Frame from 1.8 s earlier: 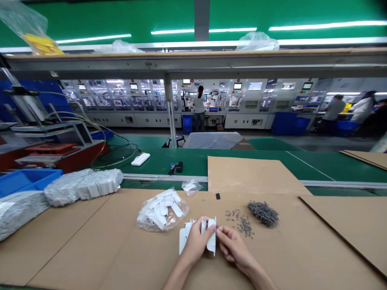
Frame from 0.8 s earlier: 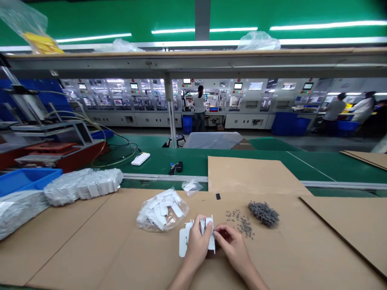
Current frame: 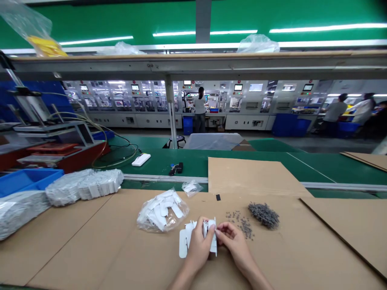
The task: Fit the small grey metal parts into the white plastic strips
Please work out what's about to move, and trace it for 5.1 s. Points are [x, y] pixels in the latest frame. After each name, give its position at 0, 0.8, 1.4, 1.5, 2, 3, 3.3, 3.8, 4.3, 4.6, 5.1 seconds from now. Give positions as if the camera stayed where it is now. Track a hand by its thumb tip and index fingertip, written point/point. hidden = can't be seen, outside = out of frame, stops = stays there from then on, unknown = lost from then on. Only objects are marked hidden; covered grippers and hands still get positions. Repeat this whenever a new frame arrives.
small handful of white plastic strips: [205, 229] [204, 228] [191, 222] [191, 222] [197, 229] [206, 230] [205, 228] [207, 228] [196, 222] [196, 222] [207, 230]
left hand: [213, 226]/[213, 227] [212, 225]/[211, 224] [198, 218]/[196, 215] [194, 217]/[194, 213] [199, 216]/[201, 221] [213, 226]/[213, 232] [212, 225]/[214, 226] [214, 228]/[215, 229] [204, 222]/[201, 214] [203, 219]/[202, 218] [215, 230]/[216, 233]
right hand: [219, 230]/[219, 230] [217, 234]/[217, 239] [229, 228]/[229, 229] [228, 233]/[227, 234] [224, 234]/[221, 236] [218, 237]/[215, 240] [218, 232]/[216, 238] [219, 236]/[219, 241] [237, 226]/[238, 226] [236, 230]/[237, 233] [229, 230]/[228, 227]

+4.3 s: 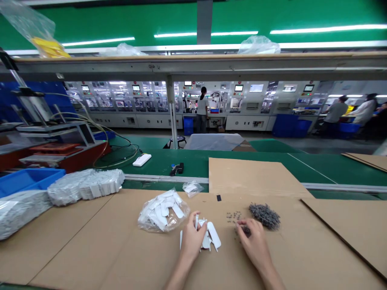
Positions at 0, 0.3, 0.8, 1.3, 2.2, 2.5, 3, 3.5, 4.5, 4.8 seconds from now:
white plastic strip: hidden hidden hidden hidden [216, 239] [216, 241] [213, 236] [214, 237] [205, 254] [205, 254]
small handful of white plastic strips: [197, 222] [197, 222] [208, 230] [211, 233] [209, 229] [210, 230] [206, 228] [207, 228] [197, 222] [199, 223]
left hand: [205, 222]/[202, 214] [204, 219]/[203, 218] [216, 230]/[217, 234] [219, 235]/[221, 238] [216, 227]/[217, 229] [217, 227]/[218, 229] [213, 224]/[215, 229] [214, 225]/[216, 230] [206, 222]/[205, 220] [207, 223]/[208, 224]
right hand: [238, 226]/[239, 226] [237, 230]/[238, 233] [230, 230]/[228, 227] [224, 236]/[221, 233] [220, 236]/[219, 236] [221, 235]/[222, 235] [220, 235]/[217, 240] [219, 237]/[217, 243] [238, 229]/[238, 228] [237, 233]/[236, 233]

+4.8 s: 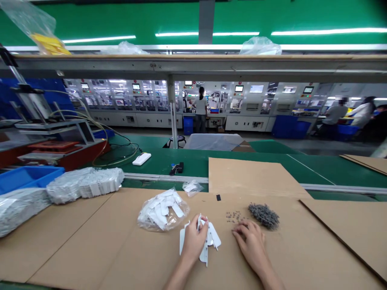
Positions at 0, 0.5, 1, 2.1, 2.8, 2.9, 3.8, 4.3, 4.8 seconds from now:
small handful of white plastic strips: [200, 222] [201, 223] [205, 226] [204, 226] [210, 232] [210, 232] [214, 234] stops
left hand: [208, 222]/[208, 224] [208, 224]/[209, 225] [211, 226]/[213, 227] [212, 225]/[214, 228] [222, 234]/[222, 239] [218, 229]/[222, 233] [216, 226]/[216, 233] stops
right hand: [236, 232]/[236, 233] [238, 227]/[236, 223] [235, 230]/[235, 223] [236, 229]/[234, 229] [227, 237]/[226, 235] [228, 234]/[226, 234] [220, 236]/[218, 233] [219, 237]/[218, 242] [219, 236]/[218, 243]

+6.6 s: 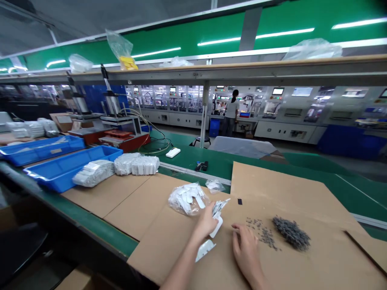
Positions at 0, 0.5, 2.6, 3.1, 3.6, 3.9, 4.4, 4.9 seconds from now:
pile of white plastic strips: [217, 217] outside hidden hidden hidden hidden hidden hidden
thick stack of white plastic strips: hidden hidden hidden hidden hidden [196, 189] [196, 202] [216, 227]
left hand: [217, 219]/[220, 204] outside/[91, 287] [196, 204]/[193, 190] [202, 208]/[197, 190] [199, 195]/[199, 193] [199, 191]/[198, 187] [199, 189]/[198, 192] [227, 230]/[222, 225]
right hand: [235, 234]/[233, 229] [211, 257]/[207, 244] [210, 245]/[206, 245] [210, 244]/[206, 244] [210, 243]/[207, 244] [210, 243]/[206, 243] [211, 242]/[207, 243] [230, 231]/[226, 217]

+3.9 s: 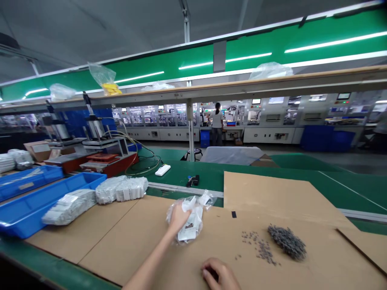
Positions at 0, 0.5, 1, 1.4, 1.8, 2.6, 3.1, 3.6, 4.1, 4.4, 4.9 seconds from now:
thick stack of white plastic strips: [187, 209] [187, 225] [210, 251] [224, 247] [221, 245] [222, 244] [221, 246] [226, 247] [226, 248] [225, 253] [220, 239]
left hand: [190, 210]/[189, 207] [189, 208]/[189, 212] [221, 253]/[217, 247] [233, 257]/[231, 250] [230, 252]/[229, 247] [229, 253]/[228, 243] [229, 247]/[227, 243] [229, 256]/[230, 248] [232, 256]/[236, 242] [227, 250]/[231, 238] [217, 233]/[217, 238]
right hand: [205, 272]/[202, 273] [206, 272]/[203, 274] [224, 253]/[220, 237] [221, 255]/[227, 232] [228, 251]/[223, 244] [231, 250]/[228, 246] [223, 255]/[224, 238] [229, 250]/[229, 241] [229, 249]/[228, 242] [231, 247]/[228, 243] [234, 255]/[231, 244]

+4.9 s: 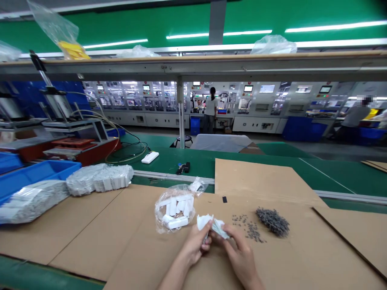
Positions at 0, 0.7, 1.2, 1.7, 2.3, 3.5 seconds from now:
thick stack of white plastic strips: [212, 226] [210, 229] [218, 227] [207, 225] [219, 235] [226, 241]
left hand: [209, 221]/[209, 225] [209, 221]/[209, 224] [217, 224]/[215, 226] [216, 226]/[218, 232] [223, 244]/[222, 239] [226, 260]/[224, 227]
right hand: [226, 240]/[224, 231] [220, 246]/[213, 236] [226, 229]/[228, 224] [238, 227]/[239, 223] [219, 236]/[218, 236] [217, 239]/[216, 235]

